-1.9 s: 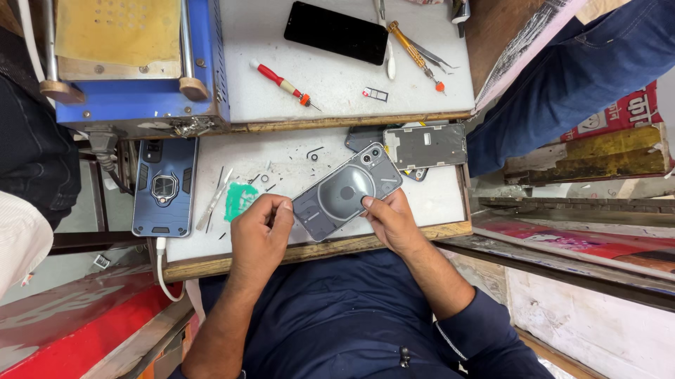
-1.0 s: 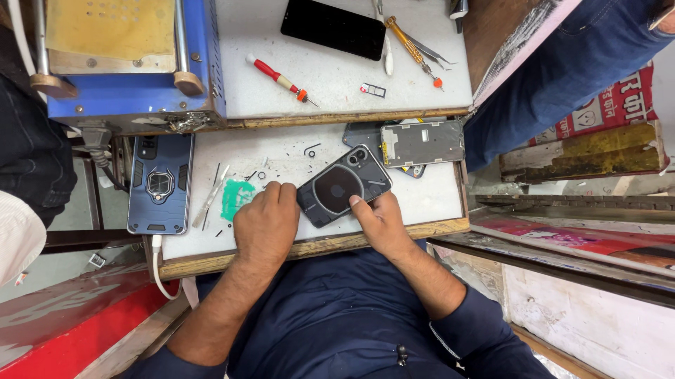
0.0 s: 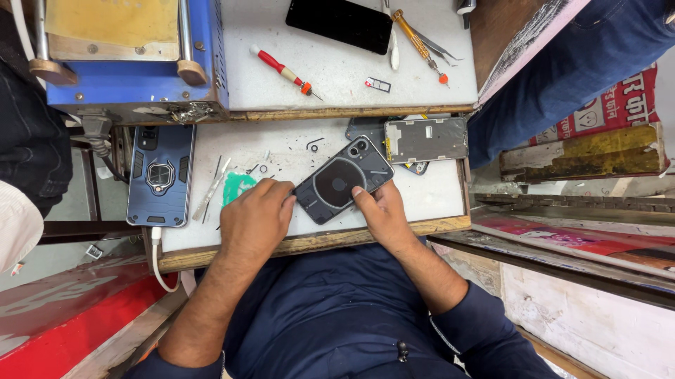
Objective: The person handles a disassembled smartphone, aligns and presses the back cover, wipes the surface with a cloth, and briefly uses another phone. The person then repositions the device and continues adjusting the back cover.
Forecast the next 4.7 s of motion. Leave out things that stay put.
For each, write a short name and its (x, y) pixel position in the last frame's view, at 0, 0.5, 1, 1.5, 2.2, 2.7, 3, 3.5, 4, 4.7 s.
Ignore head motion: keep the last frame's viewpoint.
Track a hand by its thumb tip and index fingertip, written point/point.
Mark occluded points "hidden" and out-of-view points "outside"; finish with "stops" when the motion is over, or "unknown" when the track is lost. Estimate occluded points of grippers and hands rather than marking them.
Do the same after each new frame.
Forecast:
small thin pry strip: (286, 218) (284, 220) (283, 222) hidden hidden hidden hidden (268, 215) hidden hidden
left hand: (292, 199)/(288, 186) (290, 197)/(284, 197) (291, 213)/(287, 209) (292, 196)/(290, 190) (291, 198)/(289, 191) (290, 197)/(287, 192) (287, 195)/(281, 195) (282, 200)/(271, 204) (287, 197)/(286, 191) (286, 192)/(284, 190)

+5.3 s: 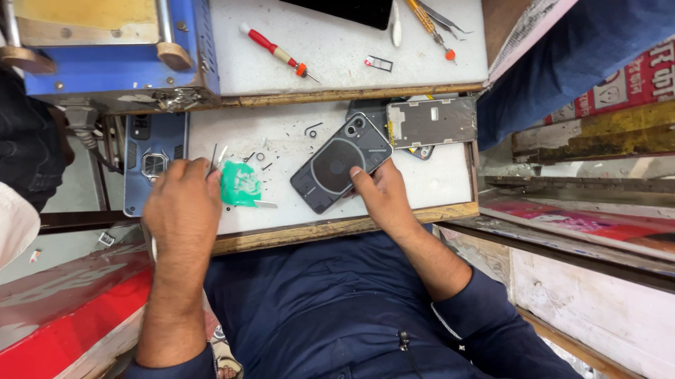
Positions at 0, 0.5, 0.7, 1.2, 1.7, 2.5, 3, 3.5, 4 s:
silver metal scalpel: (218, 164) hidden hidden hidden hidden (287, 187) (290, 192) (286, 197) hidden
left hand: (218, 175)/(203, 163) (261, 221)/(273, 194) (285, 226)/(286, 202) (292, 218)/(294, 195) (290, 216)/(294, 194) (291, 193)/(285, 180) (298, 195)/(291, 189) (294, 197)/(290, 185) (287, 212)/(293, 189)

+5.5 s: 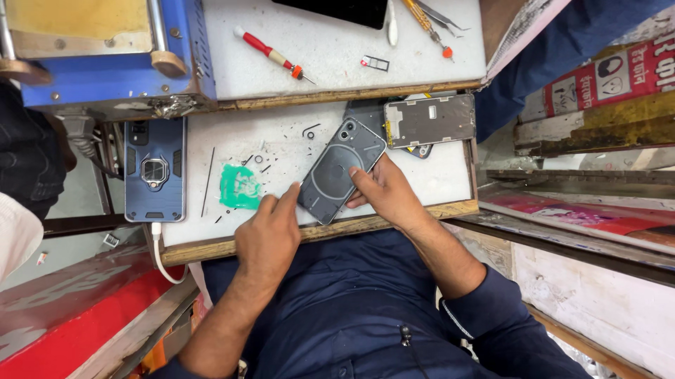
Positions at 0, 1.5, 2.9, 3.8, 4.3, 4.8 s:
left hand: (292, 206)/(297, 183) (229, 199)/(227, 183) (302, 175)/(301, 169) (302, 183)/(300, 177) (312, 171)/(302, 174) (314, 168)/(304, 173)

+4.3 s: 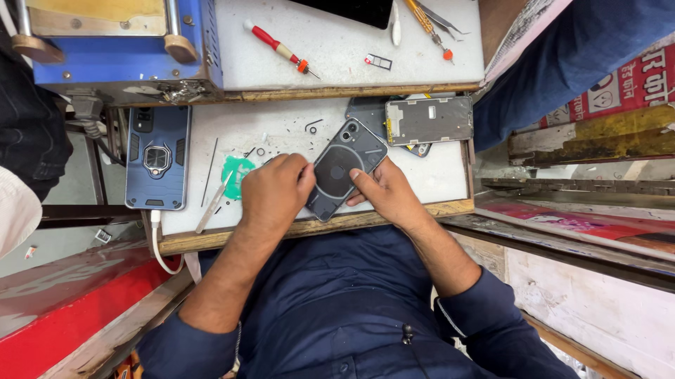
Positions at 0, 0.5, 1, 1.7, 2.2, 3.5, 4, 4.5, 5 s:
left hand: (311, 168)/(302, 171) (314, 166)/(304, 170) (310, 169)/(300, 173) (293, 192)/(284, 194) (285, 185)/(280, 177) (309, 170)/(308, 154) (311, 172)/(309, 160) (315, 162)/(314, 153) (316, 162)/(314, 154)

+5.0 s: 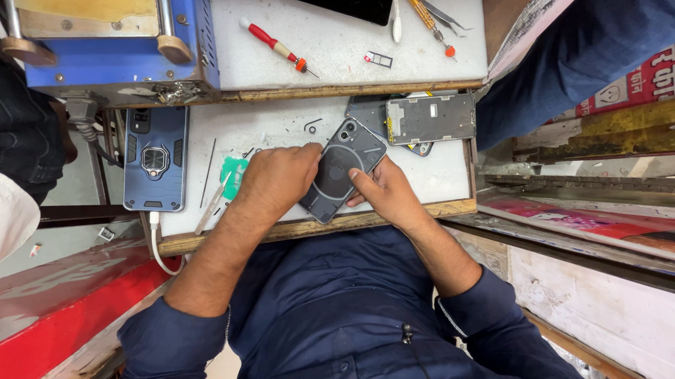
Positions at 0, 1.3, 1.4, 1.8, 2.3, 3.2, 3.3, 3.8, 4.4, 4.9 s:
left hand: (317, 161)/(315, 153) (313, 162)/(315, 152) (318, 157)/(315, 153) (314, 162)/(312, 150) (315, 168)/(311, 165) (319, 162)/(316, 152) (322, 159)/(320, 148) (323, 155)/(321, 147) (325, 150)/(322, 145) (326, 150)/(322, 144)

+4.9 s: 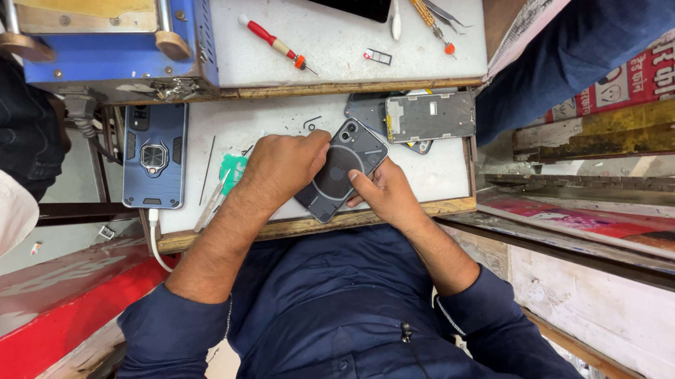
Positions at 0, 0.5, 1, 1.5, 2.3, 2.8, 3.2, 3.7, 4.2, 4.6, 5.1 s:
left hand: (326, 148)/(322, 142) (326, 147)/(323, 141) (323, 149)/(322, 144) (319, 153)/(317, 148) (325, 148)/(320, 145) (326, 148)/(321, 146) (310, 163)/(318, 146) (313, 165)/(314, 154) (315, 163)/(320, 146) (322, 156)/(320, 148) (323, 152)/(319, 149)

